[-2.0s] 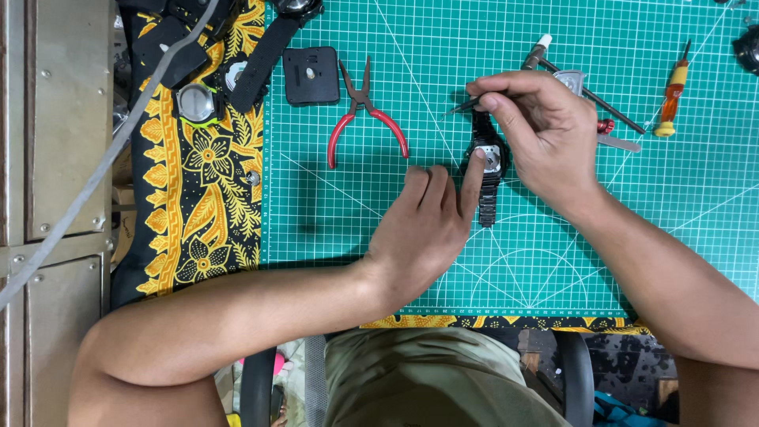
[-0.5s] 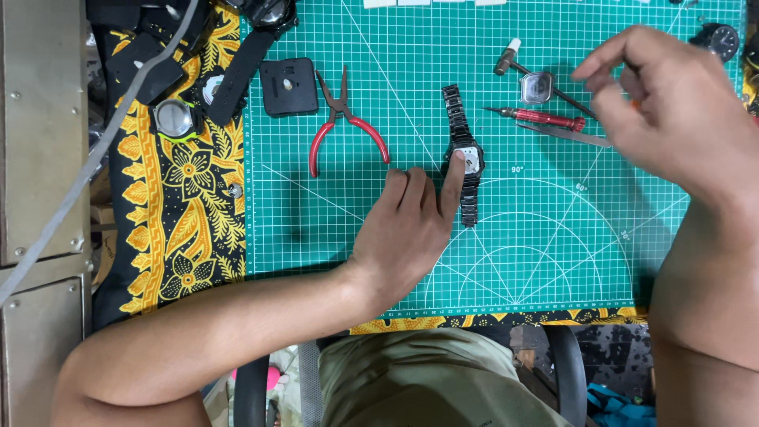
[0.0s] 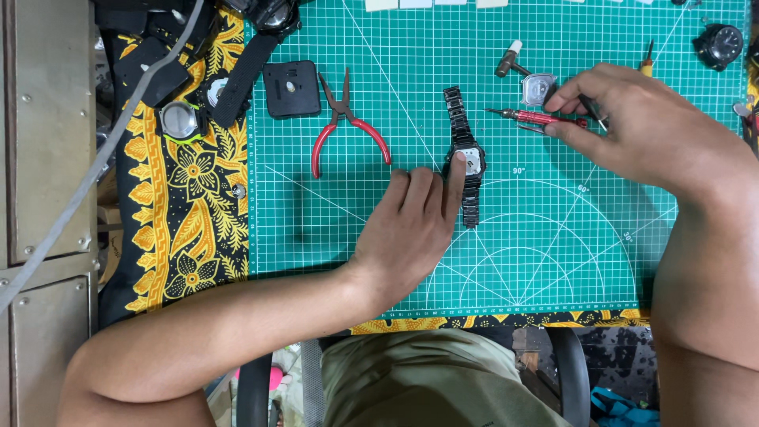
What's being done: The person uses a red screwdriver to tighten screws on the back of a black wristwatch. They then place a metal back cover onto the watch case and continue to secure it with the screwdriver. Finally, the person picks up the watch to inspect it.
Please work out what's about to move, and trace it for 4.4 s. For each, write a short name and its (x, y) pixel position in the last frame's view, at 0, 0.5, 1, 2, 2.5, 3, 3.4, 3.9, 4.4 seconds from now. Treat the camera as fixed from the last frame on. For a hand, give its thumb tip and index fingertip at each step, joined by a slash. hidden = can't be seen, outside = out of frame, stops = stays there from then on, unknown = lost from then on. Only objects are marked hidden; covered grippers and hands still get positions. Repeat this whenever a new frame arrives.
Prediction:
red precision screwdriver: (538, 117) (536, 99) (464, 78) (449, 90) (507, 90) (531, 100) (500, 115) stops
right hand: (553, 130)/(552, 111) (546, 114)/(556, 89) (522, 70)/(510, 62) (500, 81)/(489, 73) (570, 81)/(557, 75) (574, 116)/(565, 111) (560, 125)/(555, 121) (556, 131)/(551, 126) (550, 134)/(547, 127)

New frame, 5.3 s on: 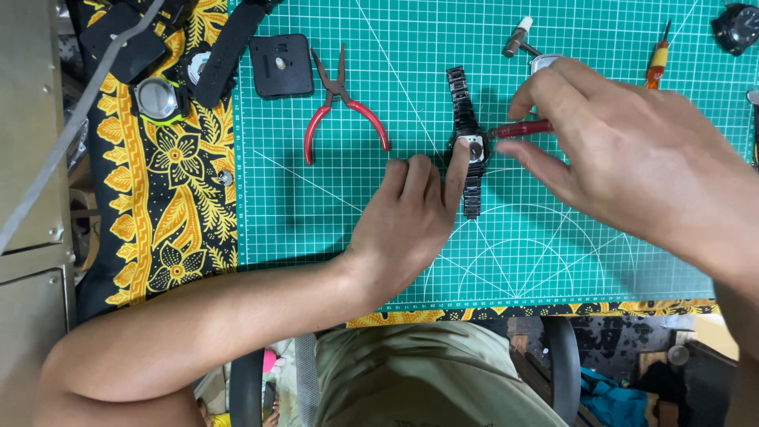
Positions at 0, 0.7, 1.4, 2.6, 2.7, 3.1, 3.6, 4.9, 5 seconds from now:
red precision screwdriver: (528, 127) (531, 110) (514, 116) (536, 74) (516, 89) (495, 107) (490, 109) (566, 145) (565, 152)
right hand: (516, 154)/(524, 102) (501, 125)/(562, 120) (513, 128)/(516, 117) (508, 92)/(515, 61) (495, 99)/(503, 75) (478, 111)/(484, 94) (473, 113)/(480, 98) (551, 151)/(563, 134) (550, 156)/(562, 139)

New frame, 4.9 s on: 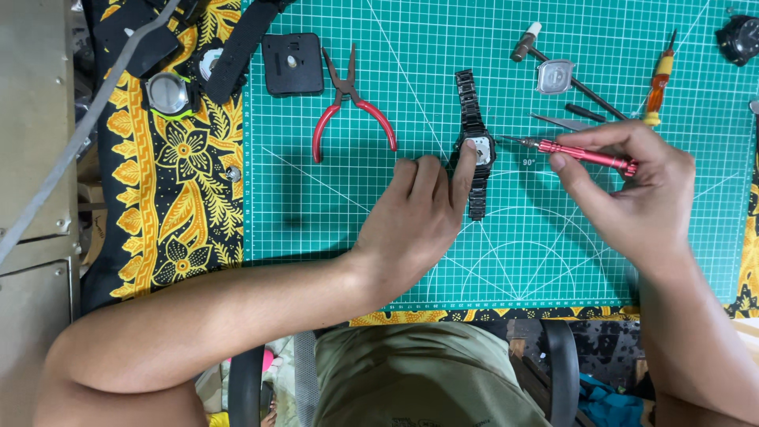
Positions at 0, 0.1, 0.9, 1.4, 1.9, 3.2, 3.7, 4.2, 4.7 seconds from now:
red precision screwdriver: (570, 152) (569, 158) (561, 167) (559, 168) (559, 167) (529, 137) (528, 136) (544, 125) (547, 128)
right hand: (555, 157)/(567, 141) (554, 162)/(566, 146) (541, 169)/(551, 154) (539, 169)/(550, 156) (538, 176)/(543, 158) (533, 157)/(524, 132) (520, 165)/(533, 117) (512, 141)/(555, 138) (517, 145)/(562, 150)

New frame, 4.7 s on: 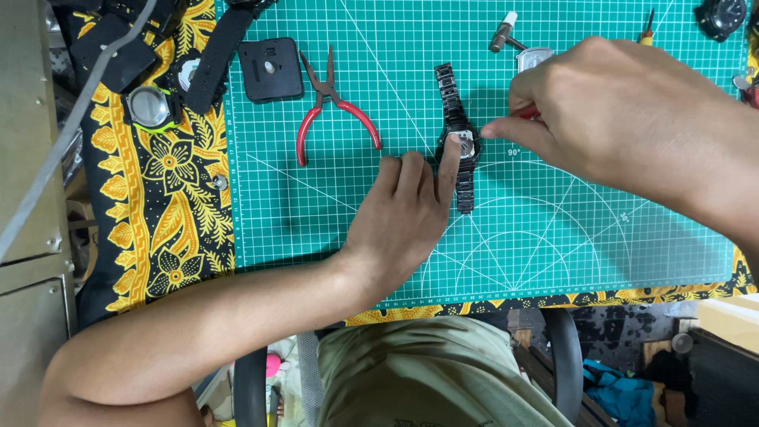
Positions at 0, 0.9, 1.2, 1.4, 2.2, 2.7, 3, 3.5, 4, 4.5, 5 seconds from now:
red precision screwdriver: (527, 113) (488, 101) (486, 102) (486, 102) (552, 103) (546, 134) (534, 139) (533, 140) (529, 141) (528, 143) (517, 150)
left hand: (428, 184)/(456, 143) (423, 173)/(453, 137) (423, 173)/(454, 137) (421, 172)/(453, 136) (421, 173)/(452, 138) (425, 166)/(451, 128) (429, 160)/(444, 127) (428, 160)/(443, 127) (433, 164)/(445, 128) stops
right hand: (497, 132)/(543, 134) (470, 110)/(481, 96) (470, 109)/(481, 95) (469, 110)/(480, 97) (526, 116)/(543, 98) (528, 144)/(531, 129) (519, 148)/(520, 133) (517, 151)/(517, 136) (514, 152)/(515, 137) (512, 154)/(517, 139) (498, 166)/(501, 145)

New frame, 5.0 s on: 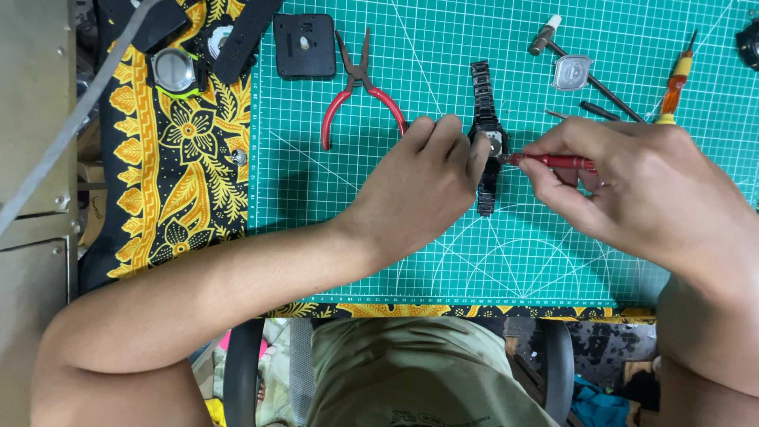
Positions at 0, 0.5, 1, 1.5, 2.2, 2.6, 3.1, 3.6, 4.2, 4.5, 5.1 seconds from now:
red precision screwdriver: (550, 160) (545, 148) (520, 152) (524, 149) (525, 145) (548, 142) (530, 89) (520, 109) (510, 104) (509, 113) (550, 98)
left hand: (455, 168)/(481, 131) (447, 172)/(486, 135) (451, 173)/(482, 134) (443, 173)/(483, 136) (441, 171)/(479, 137) (436, 171)/(485, 141) (459, 172)/(485, 135) (471, 180)/(486, 151) (474, 178)/(492, 150) (472, 181)/(494, 153) (461, 178)/(491, 149)
right hand: (529, 174)/(534, 154) (514, 170)/(550, 142) (521, 171)/(525, 133) (502, 170)/(531, 125) (497, 164)/(546, 150) (513, 164)/(540, 150) (501, 144)/(504, 124) (505, 152)/(500, 129) (503, 156)/(492, 131) (507, 157)/(494, 135) (541, 145)/(533, 113)

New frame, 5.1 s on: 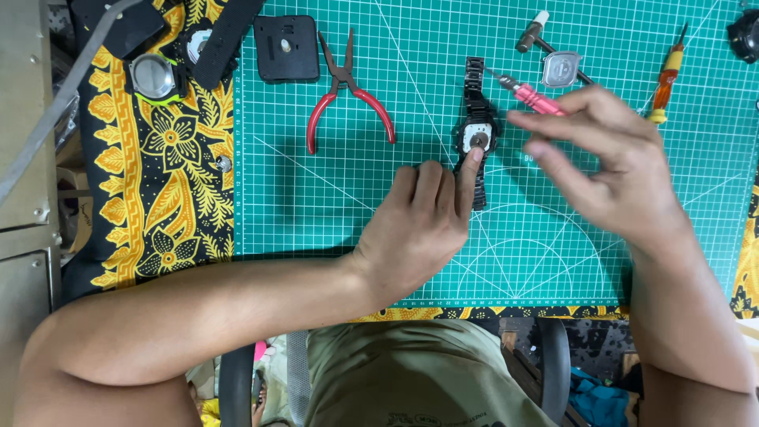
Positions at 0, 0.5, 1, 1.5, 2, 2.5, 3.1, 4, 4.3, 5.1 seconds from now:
red precision screwdriver: (536, 101) (553, 104) (493, 113) (489, 115) (505, 106) (544, 109) (538, 110) (540, 113) (537, 117) (521, 130)
left hand: (449, 183)/(479, 153) (454, 188)/(471, 146) (484, 217)/(467, 145) stops
right hand: (528, 149)/(520, 116) (585, 104)/(575, 94) (516, 118)/(510, 103) (510, 122)/(506, 106) (528, 107)/(522, 95) (584, 93)/(562, 95) (575, 94)/(556, 97) (576, 96)/(557, 100) (573, 104)/(556, 104) (501, 140)/(529, 118)

